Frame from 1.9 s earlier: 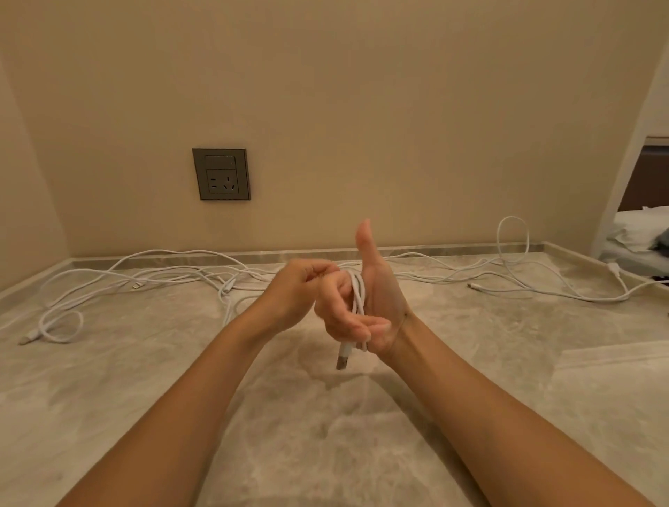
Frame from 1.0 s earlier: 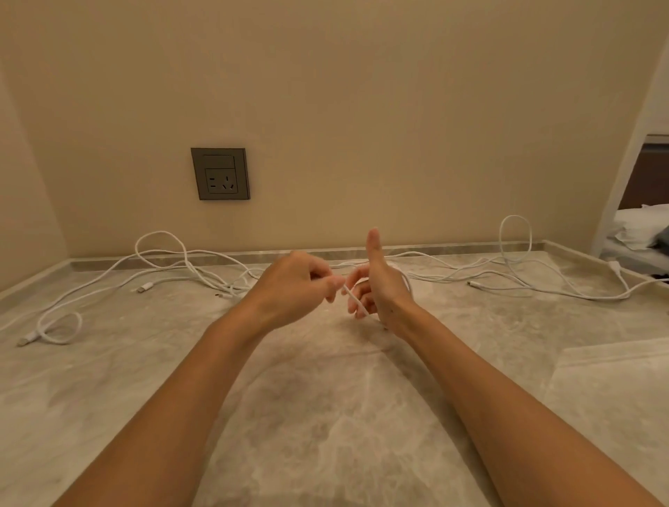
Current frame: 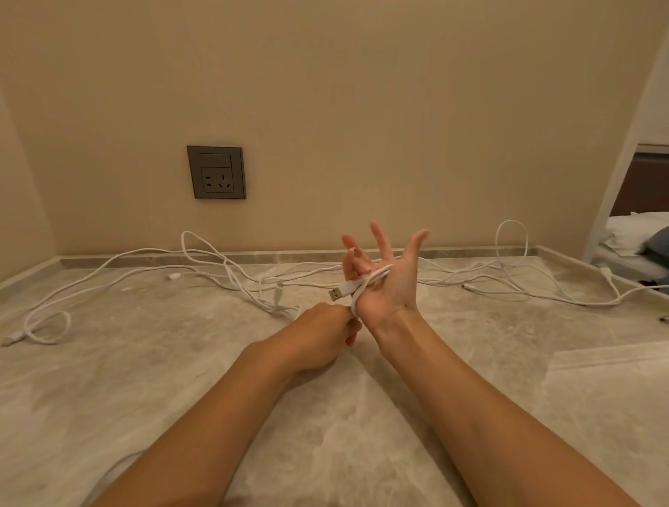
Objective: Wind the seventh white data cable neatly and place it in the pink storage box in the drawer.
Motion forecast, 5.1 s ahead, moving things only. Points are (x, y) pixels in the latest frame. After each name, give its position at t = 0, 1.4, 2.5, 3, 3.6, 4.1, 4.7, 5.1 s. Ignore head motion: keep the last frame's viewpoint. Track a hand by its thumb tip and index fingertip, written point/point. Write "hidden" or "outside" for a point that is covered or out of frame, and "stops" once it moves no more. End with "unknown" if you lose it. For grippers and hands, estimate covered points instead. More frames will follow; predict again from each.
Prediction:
white USB data cable: (366, 285) (340, 293) (332, 288) (335, 277) (333, 253) (382, 259) (367, 260) (366, 262)
left hand: (355, 315)/(352, 337) (337, 289)/(352, 292) (291, 247)/(291, 252) (280, 216)/(278, 224) (293, 265)/(286, 269) (235, 253)/(242, 251) (254, 280)/(259, 257) (346, 271)/(333, 284)
right hand: (423, 223)/(364, 217) (373, 216)/(336, 258) (321, 221)/(317, 298) (306, 221)/(322, 292) (377, 199)/(322, 185) (359, 206)/(369, 211) (332, 224)/(337, 223) (335, 228)/(332, 233)

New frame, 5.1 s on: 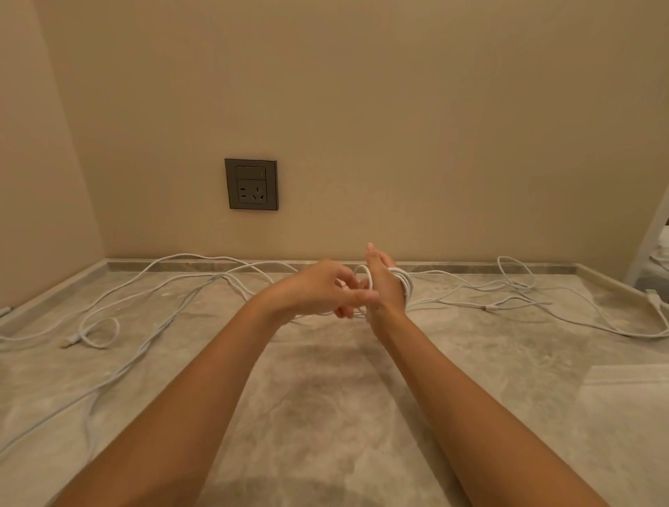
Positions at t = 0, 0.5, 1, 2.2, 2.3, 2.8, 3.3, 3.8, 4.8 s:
white USB data cable: (398, 284) (429, 291) (408, 309) (333, 309) (333, 321) (346, 305) (336, 303) (377, 277) (332, 328)
left hand: (379, 296)/(365, 307) (361, 241)/(365, 250) (301, 259)/(307, 272) (330, 266)/(330, 295) (315, 273)/(310, 309) (333, 267)/(336, 291) (311, 259)/(322, 291) (353, 296)/(342, 318) (326, 277)/(324, 298)
right hand: (367, 247)/(363, 250) (396, 254)/(384, 273) (429, 267)/(414, 283) (346, 249)/(358, 314) (368, 256)/(361, 312) (368, 256)/(337, 286) (346, 280)/(344, 301) (394, 262)/(389, 270) (334, 306)/(342, 330)

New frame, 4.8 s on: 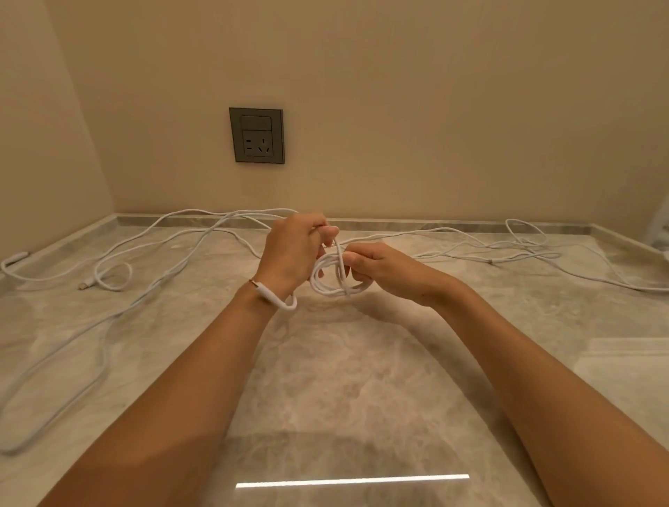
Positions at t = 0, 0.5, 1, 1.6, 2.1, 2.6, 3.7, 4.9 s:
white USB data cable: (339, 272) (352, 241) (393, 224) (367, 259) (366, 296) (385, 226) (398, 236) (382, 245)
left hand: (333, 222)/(331, 242) (319, 252)/(338, 262) (348, 257)/(352, 254) (349, 268)/(343, 254) (347, 258)/(351, 265) (347, 280)/(346, 296) (311, 233)/(272, 228) (373, 222)/(368, 240)
right hand: (341, 250)/(348, 272) (359, 231)/(349, 247) (408, 230)/(389, 232) (376, 244)/(384, 260) (368, 283)/(370, 302) (380, 229)/(375, 235) (415, 231)/(405, 244) (391, 237)/(387, 250)

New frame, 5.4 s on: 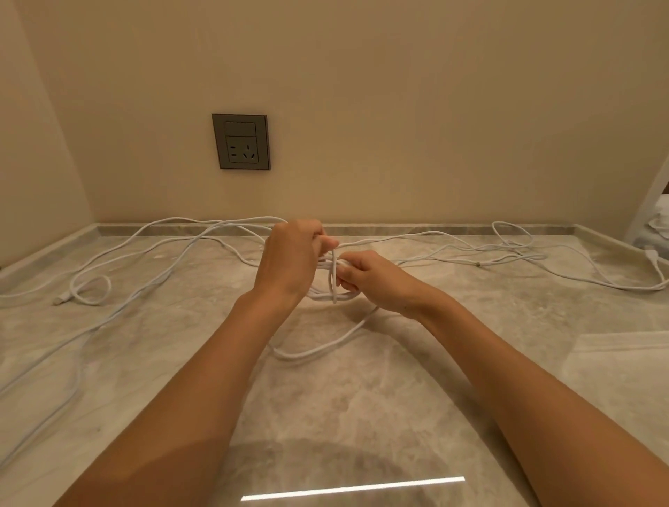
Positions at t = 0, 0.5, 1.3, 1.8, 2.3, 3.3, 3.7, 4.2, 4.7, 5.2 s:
white USB data cable: (334, 277) (346, 238) (349, 285) (352, 242) (375, 246) (359, 247) (366, 259) (364, 284) stops
left hand: (331, 231)/(326, 244) (325, 252)/(331, 274) (349, 213)/(339, 234) (329, 247)/(324, 267) (371, 267)/(343, 279) (330, 255)/(328, 271) (358, 263)/(349, 267) (354, 303)/(345, 299) (358, 287)/(360, 295) (359, 277)/(368, 296)
right hand: (335, 262)/(344, 282) (351, 230)/(355, 254) (363, 266)/(365, 283) (352, 237)/(332, 249) (397, 239)/(393, 259) (360, 248)/(346, 255) (362, 269)/(348, 262) (368, 283)/(356, 287) (360, 278)/(354, 292) (358, 276)/(345, 285)

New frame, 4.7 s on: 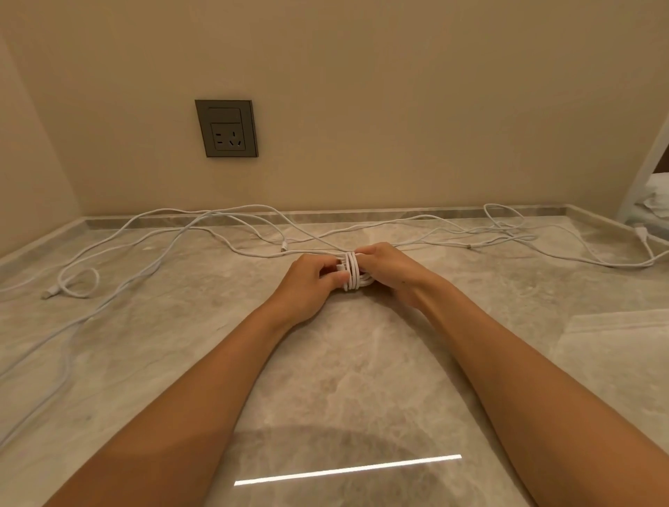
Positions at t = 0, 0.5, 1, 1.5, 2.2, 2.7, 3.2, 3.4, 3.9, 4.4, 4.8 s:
white USB data cable: (352, 271) (353, 271) (356, 270) (365, 272) (356, 261) (346, 258) (335, 271) (340, 270) (334, 267) (472, 338) outside
left hand: (347, 272)/(349, 280) (348, 263)/(358, 280) (347, 255)/(333, 264) (353, 278)/(368, 283) (352, 261)/(348, 264) (328, 262)/(328, 249) (309, 253)/(305, 259) (310, 260)/(309, 239) (312, 248)/(316, 221) (405, 282)/(428, 298) outside
right hand: (349, 263)/(344, 277) (347, 262)/(335, 271) (350, 262)/(341, 272) (353, 260)/(344, 268) (362, 249)/(347, 249) (357, 253)/(343, 250) (343, 264)/(333, 251) (344, 263)/(333, 252) (351, 278)/(329, 255) (473, 312)/(454, 292) outside

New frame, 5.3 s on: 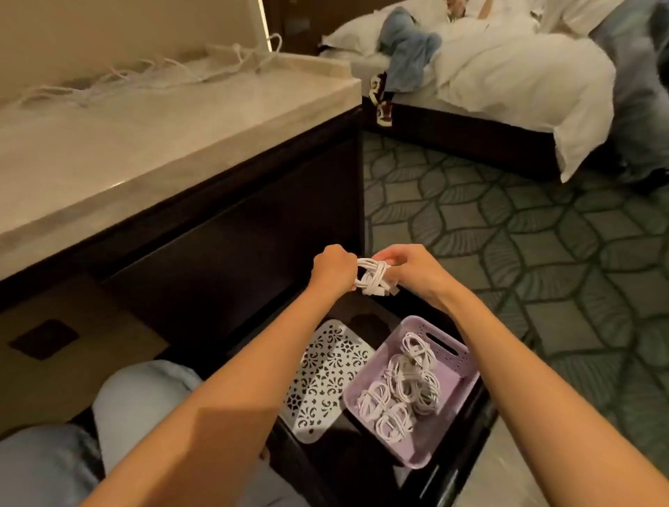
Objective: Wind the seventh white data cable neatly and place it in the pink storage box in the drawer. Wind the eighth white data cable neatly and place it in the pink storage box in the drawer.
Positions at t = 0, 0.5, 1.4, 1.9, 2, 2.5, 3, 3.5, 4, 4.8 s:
white USB data cable: (373, 277) (405, 354) (401, 369) (401, 369) (401, 369) hidden hidden hidden hidden hidden
thin white data cable: (157, 75) (157, 75) (157, 75) (157, 75) (157, 75) (157, 75) (157, 75) (25, 91) outside outside
left hand: (342, 257)/(350, 265) (387, 339)/(387, 344) (353, 332)/(356, 341) (211, 163)/(223, 175) (141, 132)/(161, 145) outside/(21, 124) (57, 94)/(39, 82) outside outside outside
right hand: (385, 277)/(372, 265) (419, 356)/(410, 352) (383, 323)/(376, 332) (256, 144)/(243, 150) (193, 108)/(178, 117) (74, 88)/(67, 94) (116, 81)/(130, 74) (16, 60)/(19, 62) outside outside

